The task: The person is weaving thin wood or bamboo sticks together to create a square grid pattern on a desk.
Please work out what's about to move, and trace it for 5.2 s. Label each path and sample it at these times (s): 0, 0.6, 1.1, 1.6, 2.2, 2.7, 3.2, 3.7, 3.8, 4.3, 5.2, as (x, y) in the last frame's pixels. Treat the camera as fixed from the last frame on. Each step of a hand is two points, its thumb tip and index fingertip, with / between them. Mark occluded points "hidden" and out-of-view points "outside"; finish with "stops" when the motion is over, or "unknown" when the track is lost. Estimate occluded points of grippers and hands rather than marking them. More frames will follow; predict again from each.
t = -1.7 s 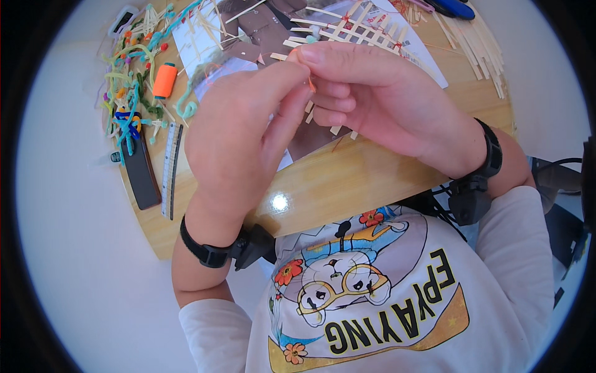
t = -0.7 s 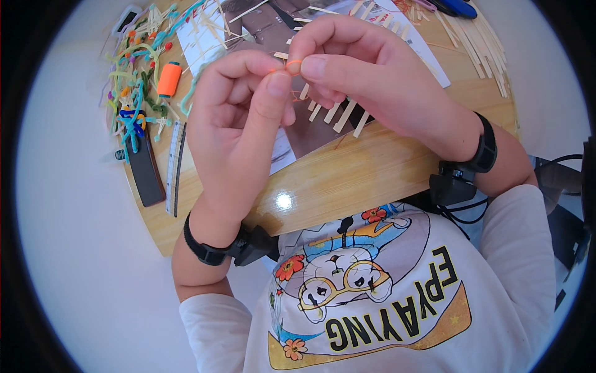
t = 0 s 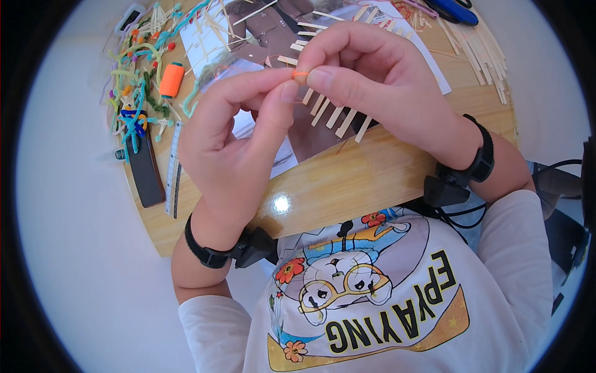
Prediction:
left hand: (286, 92)/(281, 74) (294, 97)/(291, 76) (287, 88)/(286, 76) (288, 88)/(286, 75) (290, 85)/(294, 71) (295, 87)/(299, 73) (290, 85)/(289, 79) stops
right hand: (316, 84)/(301, 75) (322, 92)/(308, 81) (321, 91)/(312, 63) (315, 90)/(311, 70) (317, 72)/(292, 62) (317, 75)/(301, 70) (315, 79)/(298, 75) (314, 76)/(299, 73) (312, 78)/(299, 71) (311, 92)/(297, 69) (331, 47)/(326, 42)

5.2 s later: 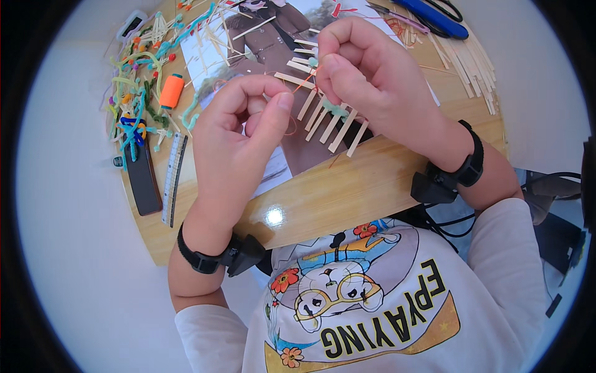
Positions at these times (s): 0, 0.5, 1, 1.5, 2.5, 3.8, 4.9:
length of orange thread: (298, 89) (288, 82) (294, 88) (288, 85) (297, 102) (297, 95) (291, 93)
left hand: (287, 99)/(284, 94) (276, 94)/(274, 90) (284, 100)/(280, 91) (265, 92)/(261, 50) (296, 111)/(288, 95) (284, 109)/(280, 89) (287, 106)/(283, 93)
right hand: (325, 66)/(321, 61) (332, 53)/(328, 37) (307, 93)/(299, 92) (308, 84)/(298, 89) (310, 85)/(285, 96) (311, 103)/(295, 96) (312, 105)/(304, 93)

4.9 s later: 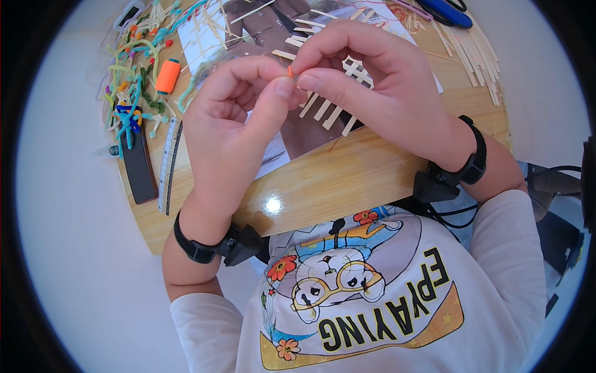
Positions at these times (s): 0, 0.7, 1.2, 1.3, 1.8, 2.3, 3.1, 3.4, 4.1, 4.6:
length of orange thread: (290, 72) (302, 77) (297, 63) (291, 63) (296, 74) (285, 68) (292, 74) (293, 70) (294, 83) (298, 76)
left hand: (285, 85)/(281, 73) (295, 89)/(292, 79) (280, 79)/(279, 73) (276, 77)/(276, 72) (286, 80)/(287, 72) (262, 69)/(268, 63) (280, 77)/(280, 72) (281, 77)/(279, 68) (298, 109)/(303, 95) (287, 92)/(280, 77)
right hand: (312, 85)/(303, 72) (316, 79)/(311, 71) (326, 46)/(319, 37) (330, 29)/(324, 23) (311, 73)/(308, 62) (325, 39)/(312, 34) (305, 85)/(300, 82) (305, 78)/(300, 81) (309, 74)/(293, 93) (313, 66)/(301, 87)

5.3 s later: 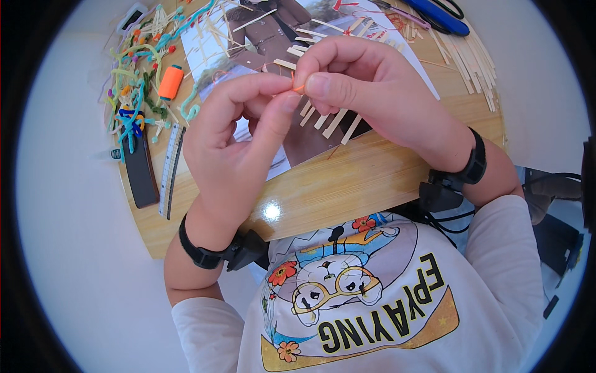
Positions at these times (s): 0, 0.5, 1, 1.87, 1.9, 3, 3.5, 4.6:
length of orange thread: (299, 89) (286, 80) (292, 86) (297, 82) (296, 81) (310, 79) (298, 73) (301, 73)
left hand: (289, 101)/(282, 85) (279, 95)/(276, 83) (290, 99)/(285, 89) (288, 96)/(285, 86) (287, 95)/(284, 84) (291, 95)/(287, 89) (281, 89)/(280, 81) (289, 89)/(292, 85)
right hand: (313, 86)/(297, 86) (314, 94)/(305, 81) (312, 91)/(303, 83) (315, 83)/(312, 76) (315, 83)/(312, 75) (325, 80)/(323, 74) (328, 63)/(331, 54) (328, 47)/(322, 39)

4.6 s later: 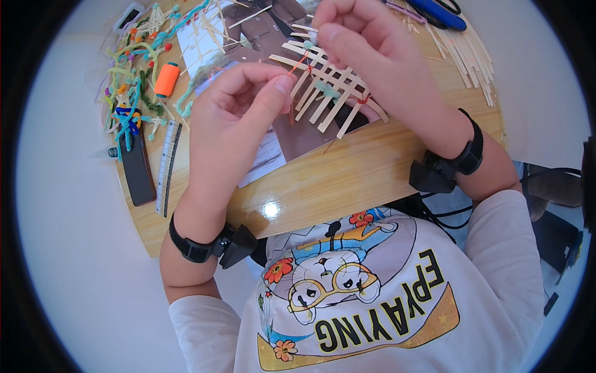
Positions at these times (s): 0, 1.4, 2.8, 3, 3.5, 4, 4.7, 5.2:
length of orange thread: (296, 66) (301, 95) (290, 86) (292, 84) (289, 81) (291, 83) (290, 84) (286, 80)
left hand: (284, 83)/(288, 79) (291, 103)/(291, 78) (297, 108)/(294, 96) (296, 106)/(292, 92) (292, 101)/(289, 89) (284, 97)/(272, 81) (283, 93)/(274, 80) (275, 88)/(267, 75)
right hand: (323, 40)/(316, 32) (307, 71)/(284, 91) (307, 71)/(289, 90) (303, 73)/(289, 93) (303, 72)/(279, 88) (300, 87)/(285, 87) (304, 93)/(294, 82) (303, 91)/(299, 77)

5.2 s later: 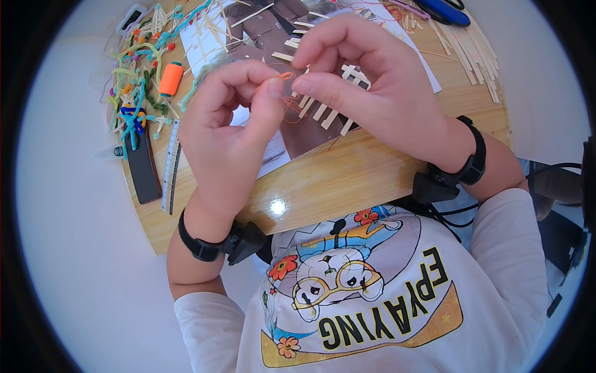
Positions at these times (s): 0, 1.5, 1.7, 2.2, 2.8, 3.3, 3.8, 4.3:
length of orange thread: (287, 77) (289, 68) (280, 64) (289, 73) (265, 31) (301, 31) (302, 81) (296, 89)
left hand: (276, 86)/(268, 73) (277, 80)/(274, 71) (270, 75)/(267, 69) (279, 81)/(276, 75) (192, 48)/(195, 45) (216, 60)/(215, 42) (295, 95)/(282, 71) (294, 100)/(287, 86)
right hand: (304, 88)/(300, 74) (320, 56)/(318, 47) (327, 15)/(318, 6) (304, 76)/(294, 63) (321, 14)/(302, 22) (318, 27)/(302, 36) (306, 58)/(290, 84) (302, 68)/(290, 93)

